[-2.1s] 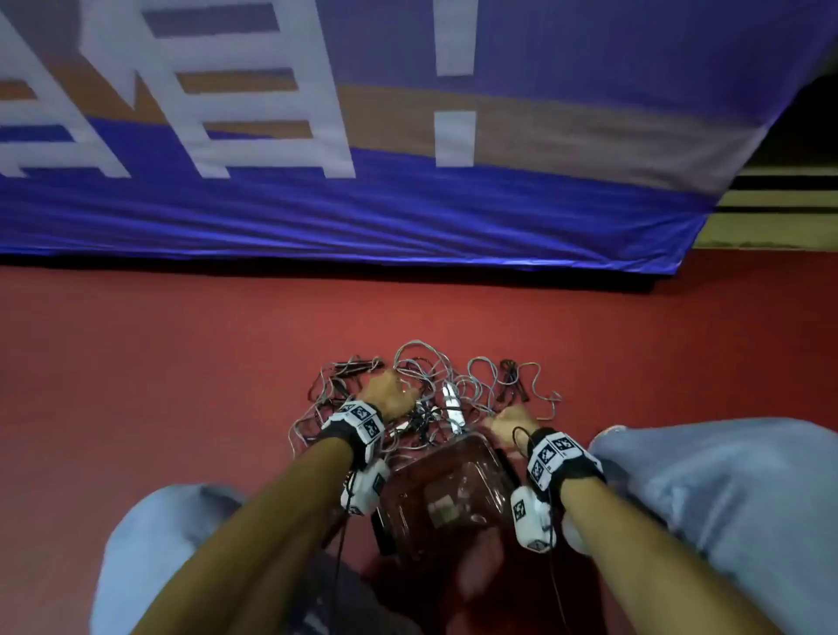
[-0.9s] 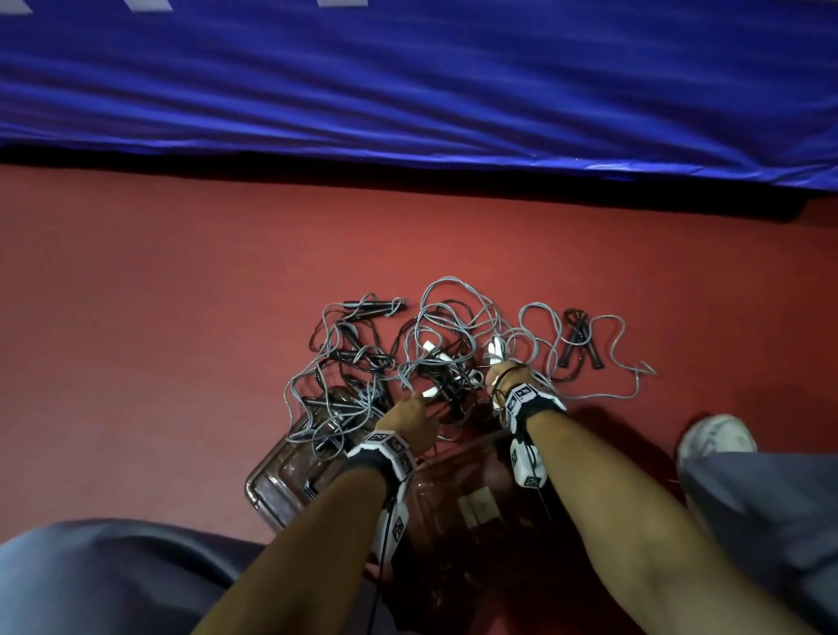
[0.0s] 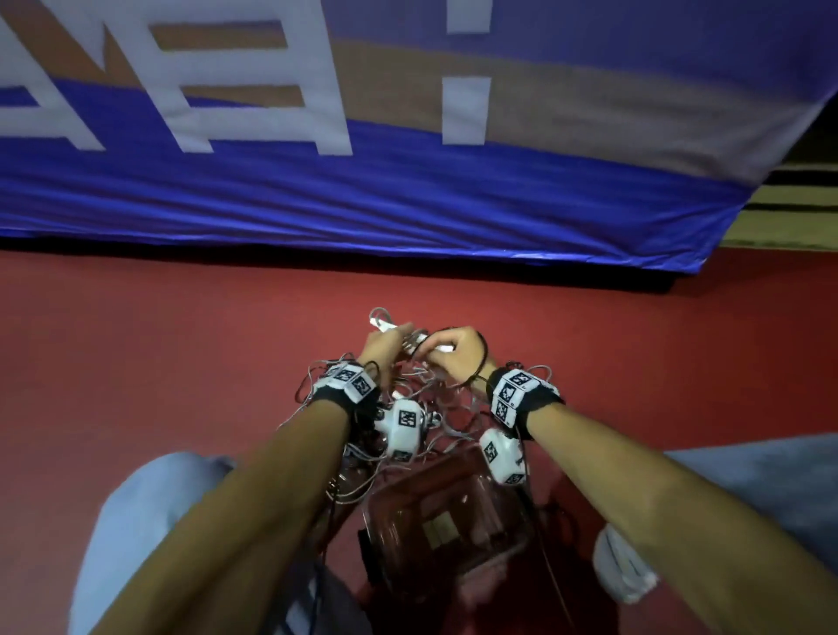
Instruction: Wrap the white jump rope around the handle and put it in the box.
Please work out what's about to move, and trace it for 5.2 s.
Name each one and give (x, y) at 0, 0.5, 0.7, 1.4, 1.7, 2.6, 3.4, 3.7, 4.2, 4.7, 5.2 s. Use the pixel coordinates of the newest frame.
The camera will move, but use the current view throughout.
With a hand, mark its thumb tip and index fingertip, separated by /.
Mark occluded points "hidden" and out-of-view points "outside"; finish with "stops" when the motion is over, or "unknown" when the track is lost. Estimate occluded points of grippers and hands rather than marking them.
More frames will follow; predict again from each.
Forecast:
white-handled jump rope with gray cord: (411, 339) (447, 269) (452, 262) (487, 246) (475, 256) (506, 259) (509, 279) (510, 267) (494, 266) (479, 266) (502, 208)
left hand: (416, 327)/(418, 336) (456, 276)/(464, 278) (471, 272)/(483, 249) (477, 260)/(457, 262) (447, 237)/(438, 244) (473, 253)/(465, 265) (499, 284)/(481, 286) (472, 216)/(454, 271) (441, 219)/(434, 260) (443, 224)/(420, 259) (443, 225)/(436, 259)
right hand: (431, 356)/(419, 361) (464, 330)/(471, 290) (456, 295)/(471, 287) (499, 269)/(505, 261) (488, 280)/(492, 273) (503, 283)/(535, 286) (500, 296)/(527, 303) (493, 288)/(535, 300) (486, 293)/(535, 312) (485, 292)/(521, 312) (490, 232)/(477, 244)

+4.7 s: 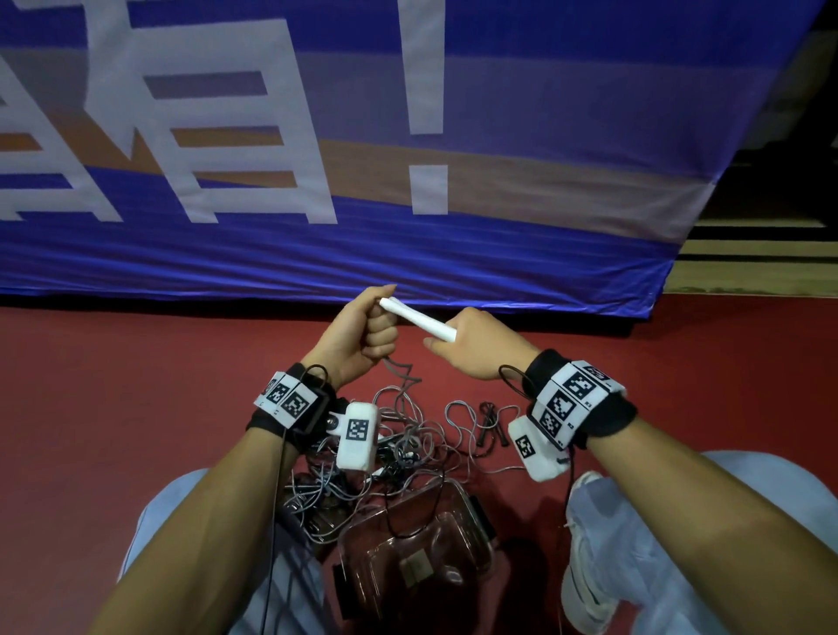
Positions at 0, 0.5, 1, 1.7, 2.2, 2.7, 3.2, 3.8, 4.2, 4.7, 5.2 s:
white-handled jump rope with gray cord: (419, 319) (433, 276) (468, 259) (427, 354) (437, 372) (433, 362) (436, 375) (435, 369) (436, 363) (411, 351) (444, 374)
left hand: (392, 287)/(371, 315) (391, 289)/(383, 315) (453, 334)/(453, 372) (416, 318)/(410, 314) (421, 366)/(403, 361) (430, 336)/(396, 351) (418, 369)/(409, 367) (421, 345)/(400, 355) (428, 344)/(404, 358) (385, 361)/(380, 359) (413, 376)/(413, 375)
right hand: (425, 340)/(453, 355) (422, 295)/(415, 303) (442, 291)/(443, 320) (433, 388)/(438, 389) (447, 404)/(452, 409) (445, 392)/(451, 394) (449, 403)/(463, 405) (423, 358)/(451, 386) (459, 300)/(461, 371) (404, 355)/(424, 390) (446, 348)/(478, 361)

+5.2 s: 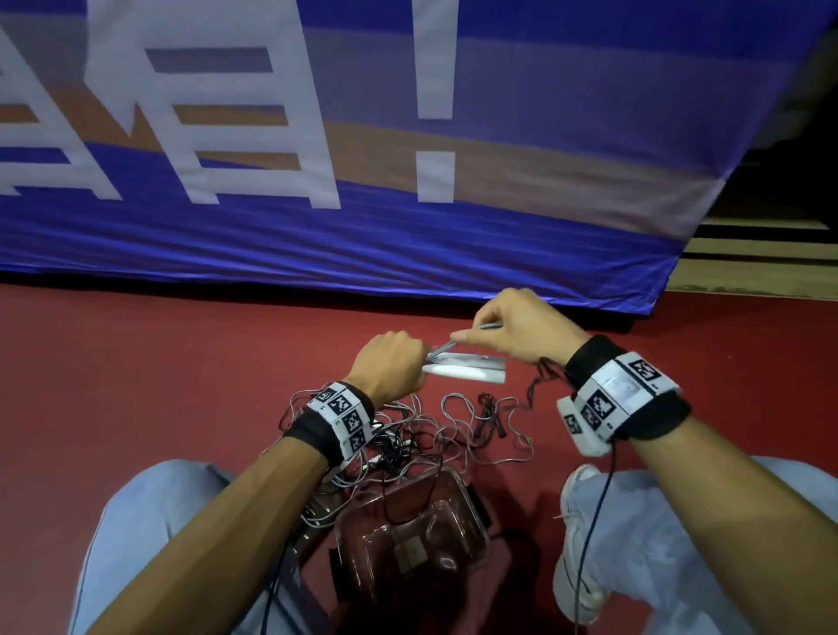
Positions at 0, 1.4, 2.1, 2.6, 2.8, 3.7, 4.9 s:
white-handled jump rope with gray cord: (448, 363) (506, 364) (509, 354) (488, 336) (472, 313) (477, 368) (492, 341)
left hand: (416, 364)/(415, 363) (504, 368)/(473, 368) (480, 359)/(472, 362) (472, 345)/(464, 356) (453, 328)/(440, 340) (478, 379)/(451, 383) (479, 352)/(469, 357)
right hand: (452, 336)/(483, 351) (485, 353)/(528, 347) (497, 332)/(539, 345) (514, 351)/(514, 352) (468, 322)/(483, 361) (465, 371)/(507, 358) (476, 314)/(495, 340)

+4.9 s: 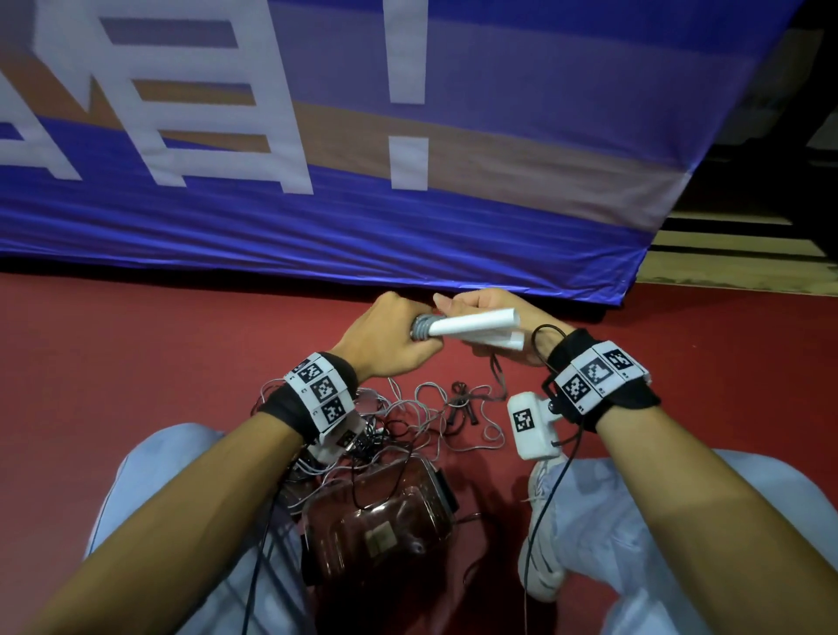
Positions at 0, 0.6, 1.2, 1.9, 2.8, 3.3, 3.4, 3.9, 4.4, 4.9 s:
white-handled jump rope with gray cord: (450, 326) (415, 299) (424, 351) (433, 359) (439, 355) (422, 295) (427, 296) (425, 321) (425, 343) (431, 358)
left hand: (437, 337)/(428, 342) (407, 319)/(390, 330) (428, 360)/(402, 365) (442, 376)/(402, 355) (418, 336)/(402, 330) (426, 307)/(402, 318) (431, 310)/(400, 329) (421, 338)/(392, 342) (441, 356)/(395, 348) (430, 372)/(401, 348)
right hand: (434, 299)/(453, 325) (414, 326)/(419, 364) (423, 346)/(445, 373) (426, 368)/(460, 362) (428, 330)/(455, 358) (440, 289)/(433, 312) (450, 304)/(437, 317) (424, 332)/(441, 356) (431, 343)/(469, 327) (431, 362)/(455, 364)

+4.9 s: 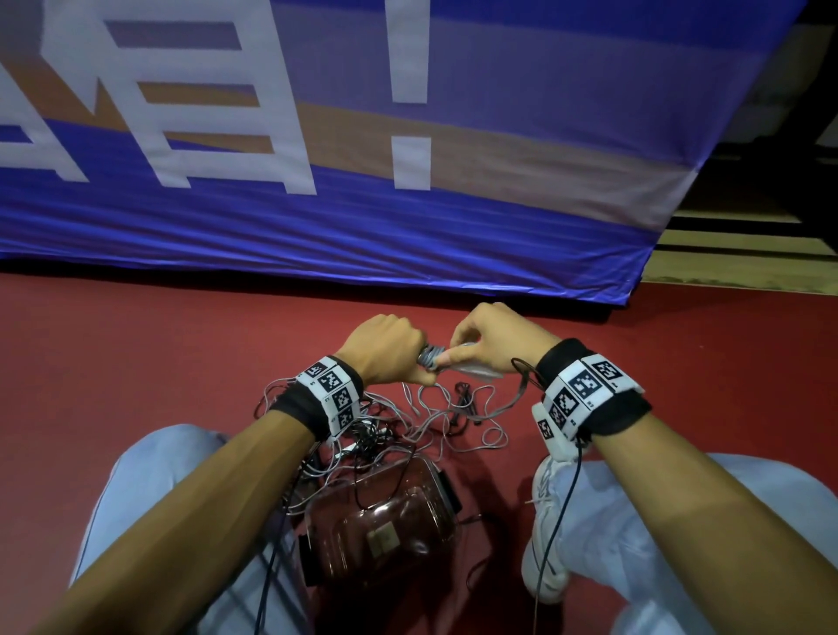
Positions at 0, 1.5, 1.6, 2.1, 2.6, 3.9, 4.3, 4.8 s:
white-handled jump rope with gray cord: (433, 357) (439, 362) (437, 360) (424, 301) (436, 343) (437, 374) (433, 378) (413, 299)
left hand: (432, 372)/(403, 348) (429, 343)/(421, 338) (428, 340)/(416, 338) (418, 315)/(409, 310) (409, 351)/(400, 353) (421, 360)/(411, 351) (422, 373)/(413, 354) (405, 318)/(397, 328)
right hand: (432, 362)/(457, 364) (420, 339)/(458, 374) (423, 332)/(442, 376) (428, 306)/(422, 331) (439, 370)/(441, 379) (423, 389)/(473, 382) (426, 369)/(440, 400) (423, 301)/(410, 324)

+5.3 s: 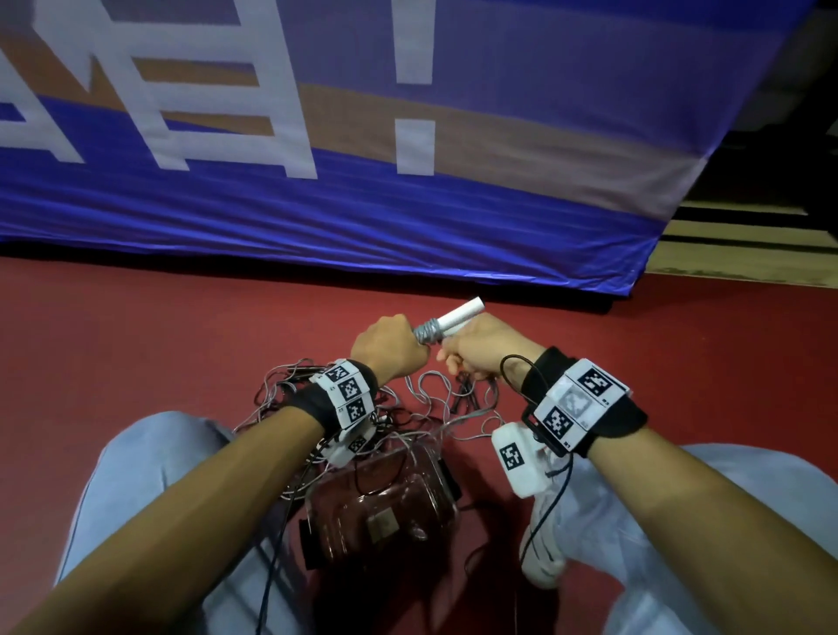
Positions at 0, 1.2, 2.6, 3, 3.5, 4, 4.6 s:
white-handled jump rope with gray cord: (439, 326) (431, 372) (418, 304) (424, 322) (423, 346) (422, 361) (417, 348)
left hand: (425, 345)/(407, 347) (421, 354)/(404, 342) (406, 320)/(387, 323) (391, 336)/(384, 335) (397, 352)/(388, 347) (395, 342)/(394, 336) (406, 319)/(396, 312)
right hand: (452, 348)/(443, 361) (412, 378)/(449, 382) (428, 333)/(416, 342) (438, 335)/(454, 349) (431, 355)/(464, 331) (413, 388)/(455, 371) (411, 343)/(420, 373)

